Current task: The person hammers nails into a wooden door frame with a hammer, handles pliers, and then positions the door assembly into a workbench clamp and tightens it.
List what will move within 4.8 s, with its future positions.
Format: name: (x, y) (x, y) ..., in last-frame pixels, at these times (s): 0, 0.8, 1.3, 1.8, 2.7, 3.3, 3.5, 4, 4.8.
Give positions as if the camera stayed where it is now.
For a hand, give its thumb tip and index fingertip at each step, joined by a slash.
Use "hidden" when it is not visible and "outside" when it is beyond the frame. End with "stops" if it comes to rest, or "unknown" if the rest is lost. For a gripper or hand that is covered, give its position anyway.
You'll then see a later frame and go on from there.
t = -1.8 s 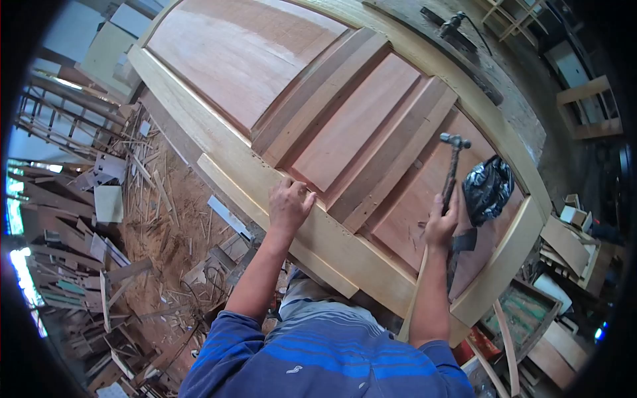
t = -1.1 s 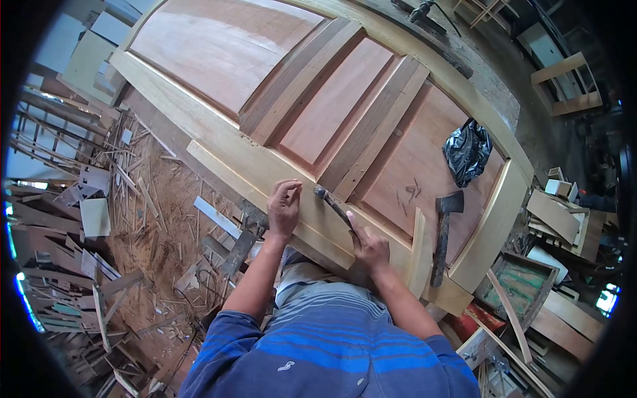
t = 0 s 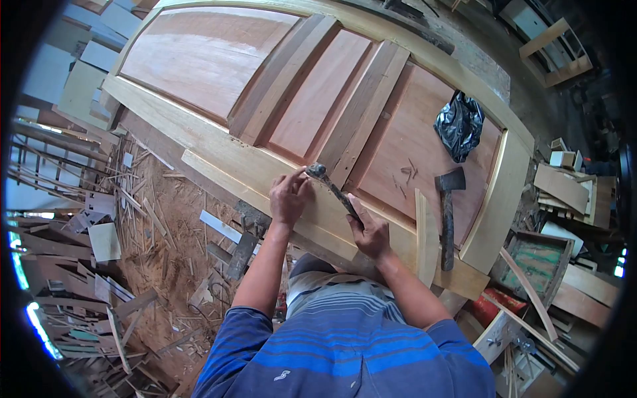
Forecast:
ball-peen hammer with dark handle: (336, 192) (338, 192) (336, 198) (356, 197) (362, 195) (359, 196) (359, 198) (359, 211) (357, 211)
left hand: (307, 179)/(305, 173) (312, 187)/(307, 167) (312, 190)/(306, 163) (312, 187)/(313, 182) (322, 195)/(323, 191) (327, 196)/(331, 189) (328, 196)/(331, 189) (331, 198)/(327, 181) (329, 198)/(326, 178)
right hand: (350, 218)/(352, 195) (355, 218)/(356, 196) (359, 222)/(354, 199) (365, 225)/(370, 200) (368, 222)/(377, 200) (365, 222)/(374, 200) (366, 224)/(374, 202) (372, 236)/(374, 215) (372, 237)/(373, 215)

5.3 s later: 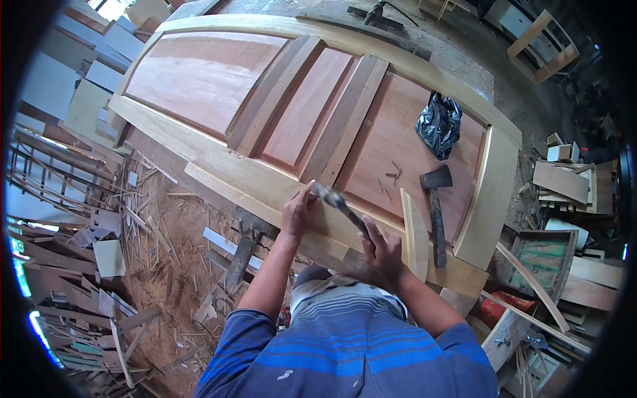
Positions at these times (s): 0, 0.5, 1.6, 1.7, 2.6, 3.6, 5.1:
ball-peen hammer with dark handle: (348, 212) (342, 210) (404, 126) (410, 111) (394, 48) (388, 42) (401, 58)
left hand: (316, 201)/(314, 180) (317, 201)/(315, 181) (353, 72)/(349, 68) (362, 55)/(358, 52) (372, 49)/(370, 43) (372, 49)/(367, 39) (374, 47)/(373, 45)
right hand: (360, 236)/(360, 213) (361, 234)/(357, 211) (398, 147)/(405, 142) (404, 130)/(412, 127) (398, 67)/(404, 56) (397, 64)/(397, 47) (400, 79)/(407, 65)

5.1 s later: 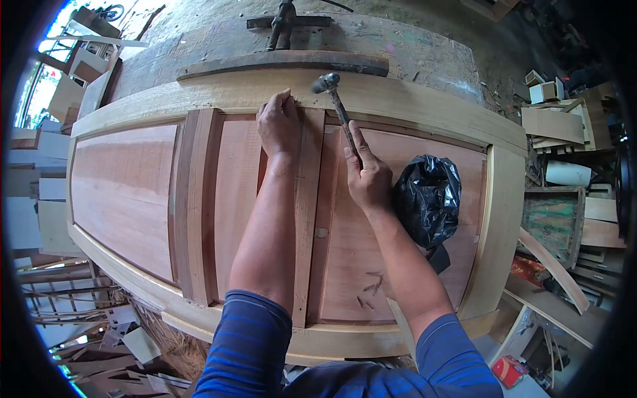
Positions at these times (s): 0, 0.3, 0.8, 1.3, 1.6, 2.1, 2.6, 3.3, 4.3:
ball-peen hammer with dark handle: (340, 111) (328, 103) (320, 91) (314, 99) (317, 100) (349, 105) (343, 106) (319, 102) (321, 103)
left hand: (290, 97)/(288, 93) (294, 100)/(289, 90) (296, 102)/(283, 83) (294, 101)/(275, 78) (294, 102)/(276, 79) (293, 97)/(289, 92) (296, 99)/(294, 95) (299, 103)/(288, 84) (299, 101)/(293, 87)
right hand: (350, 151)/(354, 123) (342, 145)/(346, 116) (336, 138)/(338, 106) (338, 145)/(331, 113) (340, 141)/(336, 109) (354, 146)/(363, 118) (351, 148)/(359, 119) (346, 144)/(338, 114) (347, 147)/(344, 112)

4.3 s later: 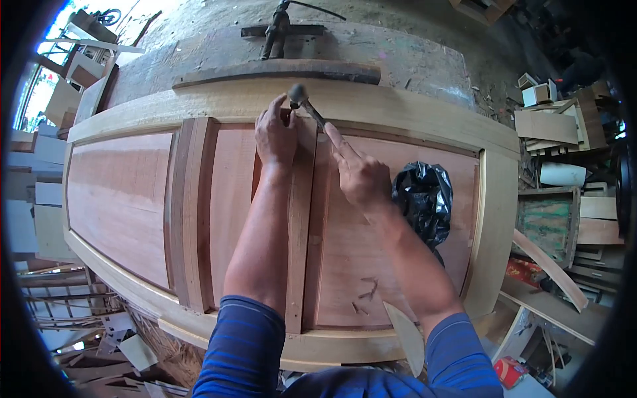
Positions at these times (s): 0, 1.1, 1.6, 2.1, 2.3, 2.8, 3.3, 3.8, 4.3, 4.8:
ball-peen hammer with dark handle: (314, 112) (350, 121) (327, 113) (342, 97) (330, 113) (354, 118) (353, 124) (336, 109) (331, 108) (326, 110)
left hand: (293, 110)/(286, 97) (304, 109)/(303, 103) (305, 111)/(294, 88) (305, 112)/(289, 84) (308, 114)/(291, 84) (303, 111)/(301, 97) (306, 110)/(303, 101) (306, 113)/(303, 89) (308, 111)/(299, 83) (308, 109)/(295, 80)
right hand: (339, 155)/(336, 121) (355, 159)/(364, 131) (350, 154)/(345, 124) (358, 146)/(359, 114) (353, 156)/(348, 125) (356, 160)/(364, 129) (355, 163)/(364, 135) (350, 157)/(350, 128) (356, 154)/(349, 122) (353, 154)/(353, 122)

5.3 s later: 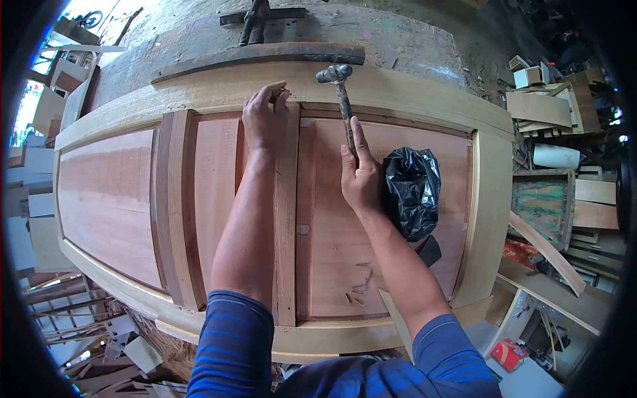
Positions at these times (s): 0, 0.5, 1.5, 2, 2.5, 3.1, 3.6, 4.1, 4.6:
ball-peen hammer with dark handle: (345, 106) (336, 108) (334, 78) (317, 101) (347, 115) (336, 132) (347, 325) (359, 387) outside
left hand: (285, 93)/(283, 84) (291, 95)/(291, 86) (293, 98)/(277, 66) (293, 98)/(283, 68) (290, 95)/(288, 88) (277, 178)/(272, 170) (330, 334)/(314, 312) (361, 395)/(368, 390) outside
right hand: (345, 148)/(357, 117) (341, 151)/(350, 119) (342, 139)/(345, 101) (341, 151)/(337, 115) (350, 156)/(362, 127) (347, 174)/(355, 148) (350, 351)/(352, 341) (359, 390)/(365, 381) outside

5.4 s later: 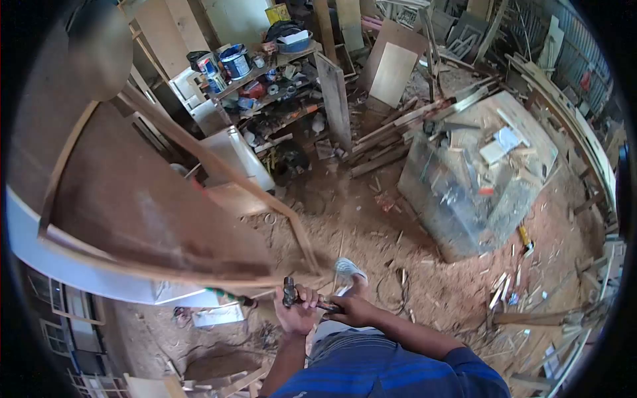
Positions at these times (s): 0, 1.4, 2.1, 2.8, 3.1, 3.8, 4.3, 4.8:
ball-peen hammer with dark handle: (312, 301) (276, 149) (281, 164) (283, 151) stops
left hand: (273, 288)/(302, 299) (263, 149)/(270, 148) (272, 161)/(274, 162) (276, 153)/(279, 154) (280, 150)/(281, 152) stops
right hand: (328, 319)/(333, 309) (290, 148)/(287, 146) (294, 163)/(291, 162) (278, 122)/(280, 112) (274, 120)/(276, 115) (271, 128)/(269, 123) (266, 126)/(259, 124) (262, 134)/(257, 132)

